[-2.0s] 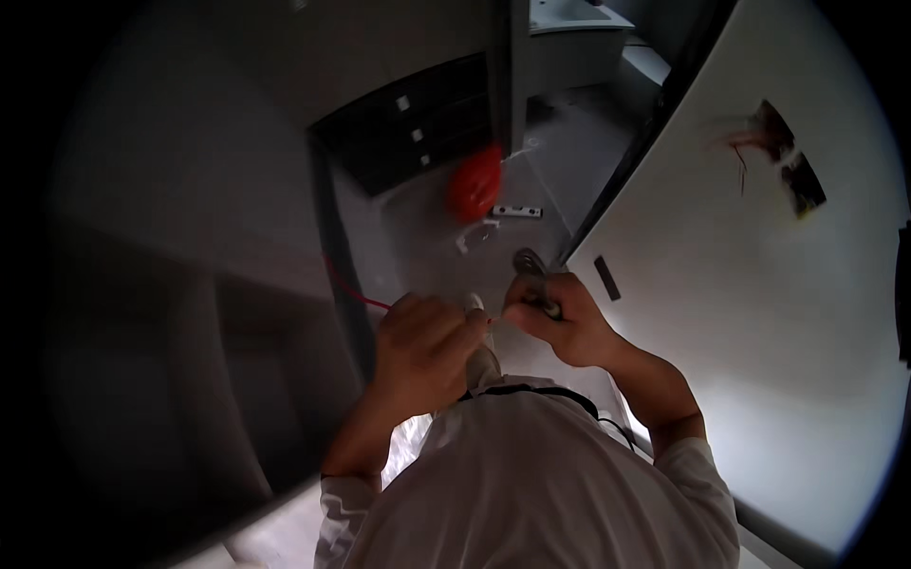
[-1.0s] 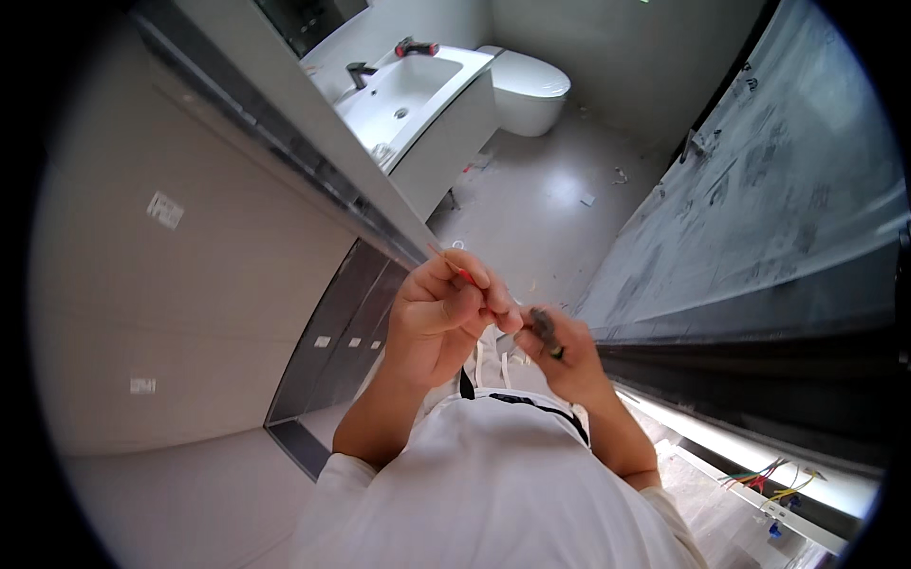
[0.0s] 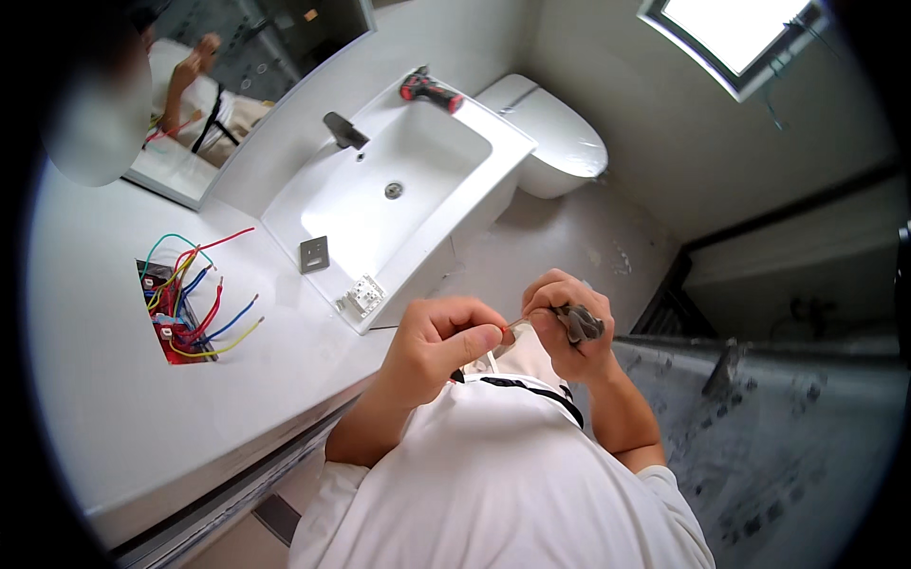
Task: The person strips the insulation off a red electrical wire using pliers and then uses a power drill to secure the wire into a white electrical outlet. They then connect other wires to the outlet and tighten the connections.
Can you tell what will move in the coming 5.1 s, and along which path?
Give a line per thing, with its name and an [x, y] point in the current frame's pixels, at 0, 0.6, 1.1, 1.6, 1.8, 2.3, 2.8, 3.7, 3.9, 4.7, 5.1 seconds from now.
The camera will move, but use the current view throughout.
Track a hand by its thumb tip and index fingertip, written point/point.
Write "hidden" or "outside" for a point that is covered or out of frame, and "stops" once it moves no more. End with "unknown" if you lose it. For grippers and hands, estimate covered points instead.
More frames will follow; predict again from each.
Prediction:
red electrical wire: [507, 329] [413, 357] [407, 344] [360, 286] [323, 279] [330, 241] [337, 240] [304, 215] [287, 194] [232, 265] [211, 282]
green-handled pliers: [576, 323] [476, 264] [420, 277] [340, 236] [313, 219] [311, 209] [306, 214] [287, 132] [288, 92] [278, 159] [266, 173]
left hand: [490, 333]/[504, 335] [487, 320]/[482, 318] [401, 324]/[410, 318] [358, 275]/[354, 275] [326, 276]/[317, 270] [280, 234]/[280, 213] [288, 237]/[283, 214] [295, 210]/[289, 195] [313, 235]/[294, 220] [304, 314]/[272, 321] [268, 312]/[244, 326]
right hand: [532, 310]/[534, 311] [479, 283]/[491, 289] [423, 289]/[396, 295] [358, 261]/[363, 257] [329, 247]/[328, 248] [316, 229]/[294, 218] [322, 220]/[263, 208] [282, 161]/[279, 174] [275, 104]/[269, 117] [272, 182]/[271, 190] [263, 203]/[260, 206]

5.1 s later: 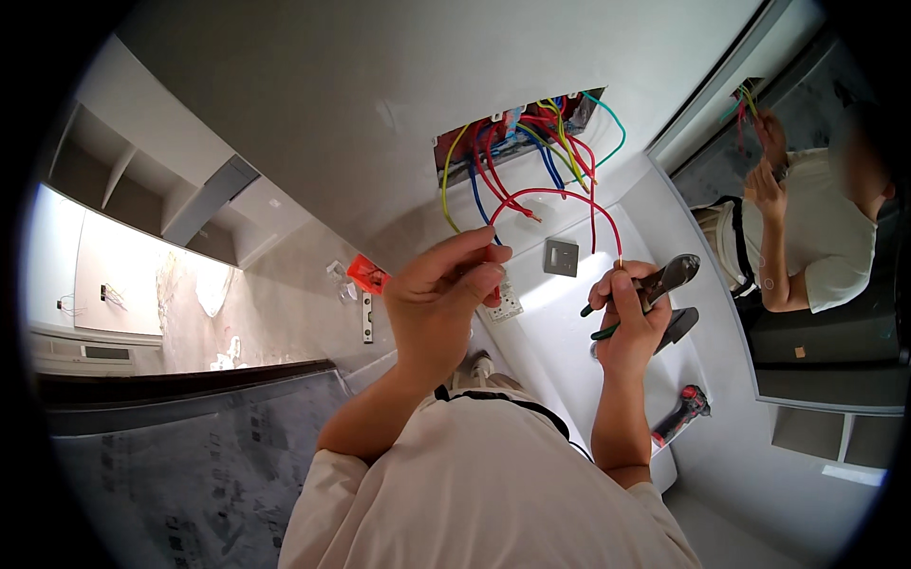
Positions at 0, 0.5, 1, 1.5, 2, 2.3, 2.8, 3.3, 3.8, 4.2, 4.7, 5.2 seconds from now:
red electrical wire: [555, 191] [542, 303] [516, 328] [501, 357] [477, 378] [455, 370] [441, 363] [468, 360] [471, 363] [357, 356] [447, 432] [444, 362]
green-handled pliers: [653, 290] [651, 311] [564, 331] [518, 334] [498, 355] [477, 354] [472, 348] [490, 346] [489, 343] [484, 342] [495, 350] [480, 345]
left hand: [492, 269]/[488, 232] [482, 346]/[477, 307] [506, 338]/[514, 327] [482, 370]/[495, 353] [456, 391]/[472, 379] [445, 381]/[450, 374] [437, 367]/[442, 359] [456, 373]/[459, 363] [460, 368]/[461, 365] [448, 352]/[465, 354] [463, 369]/[469, 366] [450, 365]/[455, 353]
right hand: [622, 277]/[620, 270] [605, 310]/[610, 303] [536, 328]/[542, 313] [509, 346]/[512, 298] [487, 360]/[485, 319] [463, 364]/[468, 345] [467, 361]/[470, 339] [480, 351]/[484, 330] [482, 341]/[488, 319] [471, 356]/[479, 335] [484, 343]/[492, 323] [469, 348]/[477, 329]

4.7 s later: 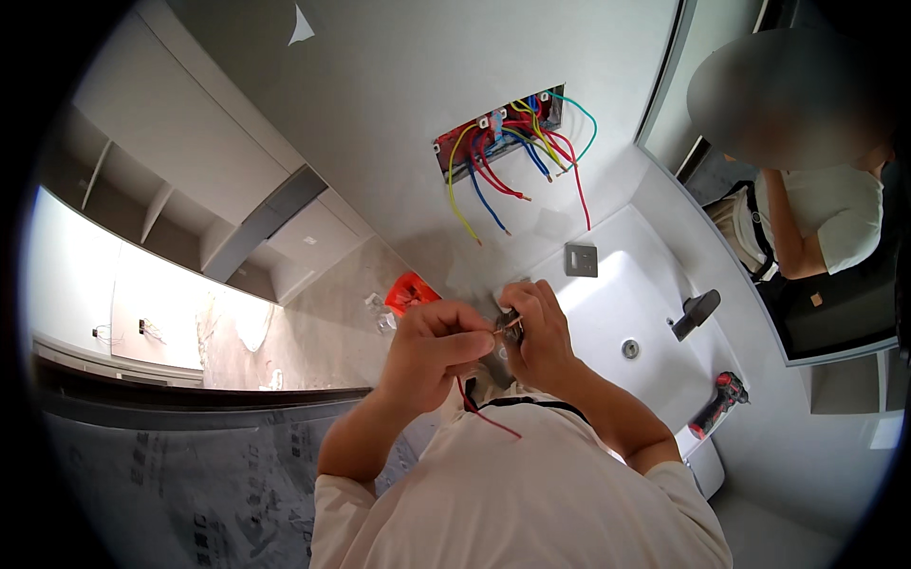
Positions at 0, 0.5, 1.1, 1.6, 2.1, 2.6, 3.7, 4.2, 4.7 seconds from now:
red electrical wire: [467, 398] [462, 333] [484, 311] [477, 323] [465, 336] [337, 379] [424, 362] [402, 379] [464, 348]
green-handled pliers: [511, 327] [498, 324] [498, 317] [496, 319] [478, 332] [344, 374] [463, 351] [621, 283] [635, 236]
left hand: [479, 338]/[484, 334] [467, 335]/[470, 324] [478, 327]/[480, 319] [465, 333]/[473, 326] [455, 343]/[461, 336] [336, 387]/[337, 381] [409, 363]/[414, 356] [425, 330]/[430, 324] [371, 364]/[367, 354]
right hand: [501, 323]/[504, 300] [488, 330]/[492, 308] [485, 321]/[492, 306] [480, 329]/[488, 311] [469, 340]/[477, 326] [359, 384]/[357, 365] [440, 368]/[445, 372] [605, 304]/[621, 291] [632, 255]/[641, 237]

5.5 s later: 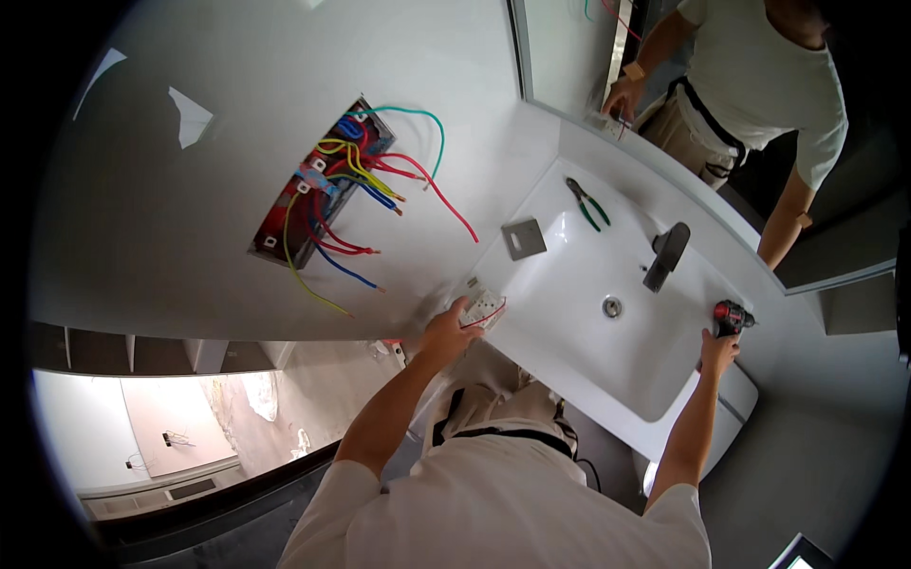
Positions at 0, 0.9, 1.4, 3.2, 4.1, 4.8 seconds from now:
red electrical wire: [484, 319] [498, 364] [477, 418] [495, 338] [445, 365] [418, 326]
green-handled pliers: [587, 203] [587, 203] [587, 203] [587, 203] [587, 203] [596, 242]
red and black power drill: [729, 324] [638, 421] [606, 357] [727, 331] [713, 344] [713, 344]
white electrical outlet: [483, 307] [485, 340] [489, 375] [484, 312] stops
left hand: [477, 332]/[464, 308] [477, 360]/[479, 322] [452, 383]/[483, 346] [474, 331]/[464, 304] [426, 399]/[433, 396] [432, 363]/[443, 354]
right hand: [706, 332]/[737, 336] [604, 428]/[641, 384] [561, 376]/[580, 311] [707, 343]/[734, 339] [626, 300]/[632, 299] [584, 256]/[585, 252]

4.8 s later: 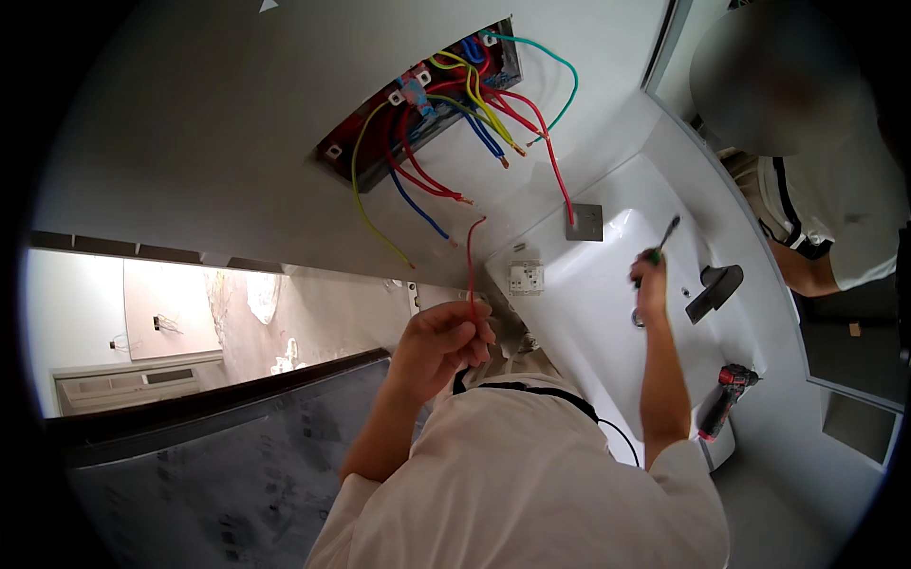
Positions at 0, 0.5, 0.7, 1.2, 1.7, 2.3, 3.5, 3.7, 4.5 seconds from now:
red electrical wire: [471, 277] [488, 291] [452, 306] [379, 344] [323, 360] [350, 343] [354, 352] [357, 365] [316, 387]
green-handled pliers: [656, 252] [497, 336] [464, 345] [402, 371] [356, 347] [385, 344] [389, 356] [394, 370] [381, 362]
left hand: [473, 321]/[487, 314] [456, 324]/[467, 324] [425, 339]/[437, 340] [364, 376]/[376, 373] [322, 366]/[328, 360] [348, 357]/[341, 350] [371, 363]/[351, 364] [380, 372]/[354, 380] [313, 396]/[326, 393]
right hand: [640, 260]/[642, 257] [498, 355]/[499, 318] [468, 367]/[462, 321] [413, 391]/[410, 368] [371, 361]/[375, 342] [402, 361]/[380, 312] [402, 374]/[393, 343] [403, 392]/[398, 362] [388, 379]/[394, 366]

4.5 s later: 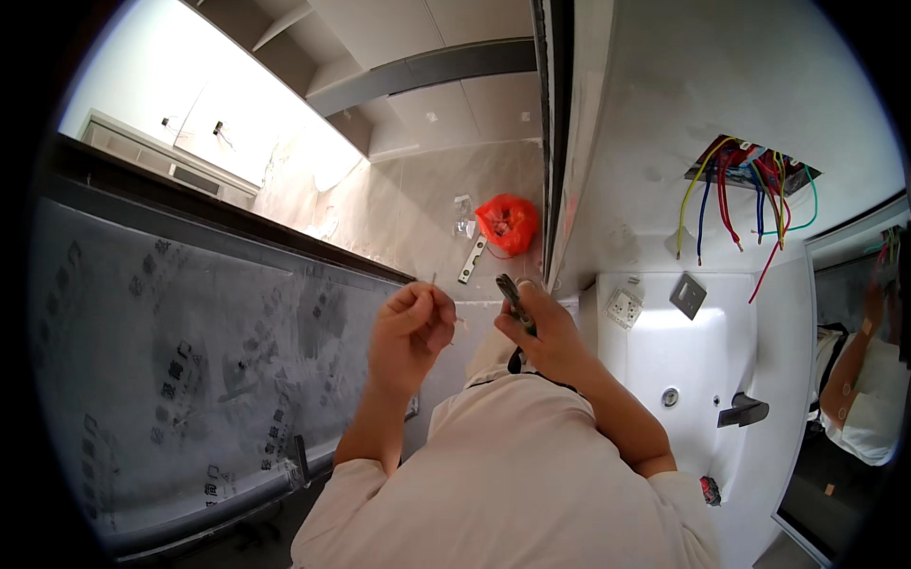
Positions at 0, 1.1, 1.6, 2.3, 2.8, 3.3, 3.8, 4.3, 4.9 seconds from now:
red electrical wire: [433, 286] [537, 325] [554, 322] [559, 342] [563, 339] [562, 344] [577, 350] [563, 321] [534, 283]
green-handled pliers: [515, 303] [600, 318] [654, 311] [634, 325] [620, 353] [605, 373] [608, 351] [737, 322] [744, 330]
left hand: [423, 293]/[439, 299] [537, 334]/[538, 329] [546, 336]/[550, 323] [553, 352]/[555, 347] [560, 348]/[564, 341] [551, 356]/[552, 348] [569, 349]/[578, 347] [554, 314]/[566, 306] [529, 306]/[533, 299]
right hand: [504, 321]/[514, 313] [558, 321]/[568, 314] [583, 324]/[582, 316] [578, 343]/[571, 340] [573, 337]/[579, 331] [578, 361]/[578, 344] [577, 361]/[582, 353] [720, 319]/[731, 327] [643, 321]/[665, 298]

